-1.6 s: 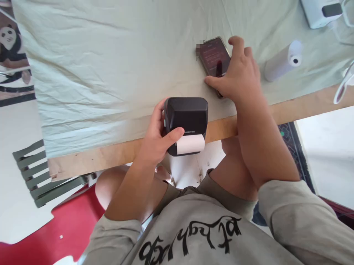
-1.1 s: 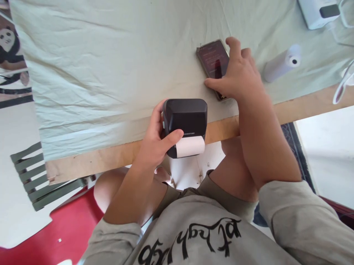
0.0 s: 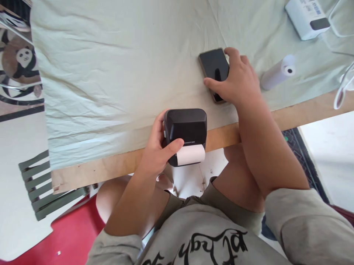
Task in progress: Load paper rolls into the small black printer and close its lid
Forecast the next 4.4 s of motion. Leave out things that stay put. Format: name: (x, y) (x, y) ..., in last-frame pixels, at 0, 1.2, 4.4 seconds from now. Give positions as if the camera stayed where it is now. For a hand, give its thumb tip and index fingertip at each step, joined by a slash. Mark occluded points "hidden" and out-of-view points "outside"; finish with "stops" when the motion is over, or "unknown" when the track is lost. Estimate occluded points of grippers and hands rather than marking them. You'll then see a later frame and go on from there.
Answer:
small black printer: (186, 136) (189, 135) (193, 136)
left hand: (183, 141)/(172, 113) (165, 122)/(172, 107) (175, 126)/(191, 119)
right hand: (206, 85)/(224, 52) (198, 139)/(203, 110) unknown

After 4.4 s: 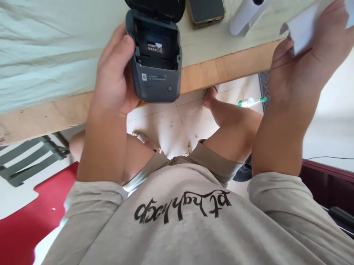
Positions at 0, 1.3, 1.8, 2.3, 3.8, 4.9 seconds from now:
small black printer: (157, 59) (156, 55) (155, 74) (151, 46) (157, 55) (154, 54)
white paper roll with narrow core: (247, 15) hidden hidden (197, 90) (164, 89) (167, 107)
left hand: (127, 36)/(147, 21) (120, 33)/(152, 22) (104, 48)/(139, 32) (128, 25)/(141, 14) (155, 99)/(130, 19) (148, 61)/(144, 32)

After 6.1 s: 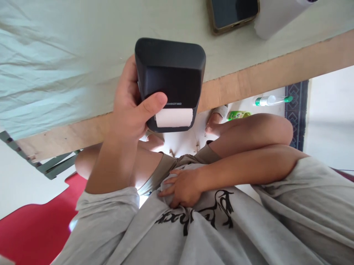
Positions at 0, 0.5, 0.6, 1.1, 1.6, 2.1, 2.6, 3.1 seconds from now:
small black printer: (170, 84) (170, 83) (172, 84) (171, 85) (173, 88) (156, 69) (152, 70) (158, 70)
white paper roll with narrow core: (174, 117) (174, 117) (175, 117) (175, 116) (176, 120) (168, 108) (164, 102) (165, 105)
left hand: (154, 108)/(152, 56) (157, 112)/(156, 56) (155, 105)/(153, 53) (161, 101)/(157, 56) (159, 100)/(155, 56) (107, 53)/(136, 41) (106, 55)/(145, 40) (111, 47)/(141, 46)
right hand: (183, 205)/(173, 213) (176, 212)/(169, 208) (182, 213)/(173, 208) (183, 208)/(175, 203) (174, 178)/(167, 175) (175, 77)/(165, 12) (170, 70)/(156, 7) (177, 93)/(158, 10)

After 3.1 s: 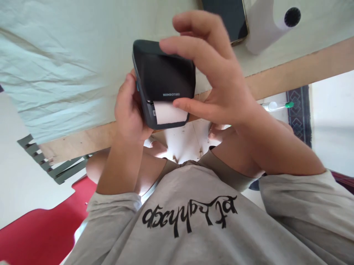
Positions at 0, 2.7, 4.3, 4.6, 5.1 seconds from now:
white paper roll with wide core: (271, 26) hidden (228, 59) (173, 76) (167, 101)
left hand: (129, 68)/(152, 66) (144, 84)/(160, 73) (145, 80)/(162, 76) (147, 84)/(160, 76) (149, 92)/(162, 79)

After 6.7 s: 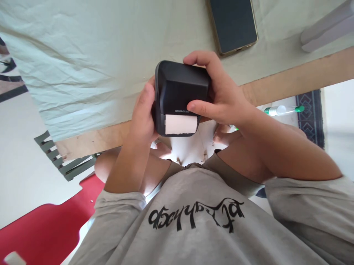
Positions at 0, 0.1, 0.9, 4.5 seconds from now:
white paper roll with narrow core: (327, 29) (327, 29) (327, 29) (206, 77)
white paper roll with wide core: (181, 124) (181, 123) (177, 120) (284, 28)
left hand: (149, 76)/(173, 83) (148, 77)/(171, 82) (154, 73)/(172, 80) (161, 83)/(175, 79)
right hand: (189, 109)/(183, 63) (189, 108)/(183, 64) (185, 119)/(178, 65) (220, 81)/(221, 52)

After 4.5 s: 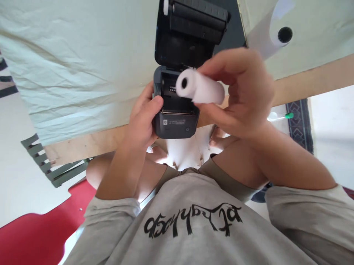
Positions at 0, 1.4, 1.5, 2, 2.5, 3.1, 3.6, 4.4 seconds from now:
small black printer: (177, 99) (178, 99) (179, 102) (179, 103) (183, 103) (175, 101) (178, 92) (175, 86)
white paper roll with narrow core: (200, 87) (179, 109) (180, 124) (179, 129) (187, 132) (177, 125) (177, 125) (179, 94)
left hand: (157, 91)/(171, 87) (179, 123)/(161, 69) (179, 124)/(160, 70) (172, 116)/(161, 70) (155, 105)/(170, 76) (146, 83)/(167, 82) (138, 75)/(158, 55) (150, 78)/(170, 74)

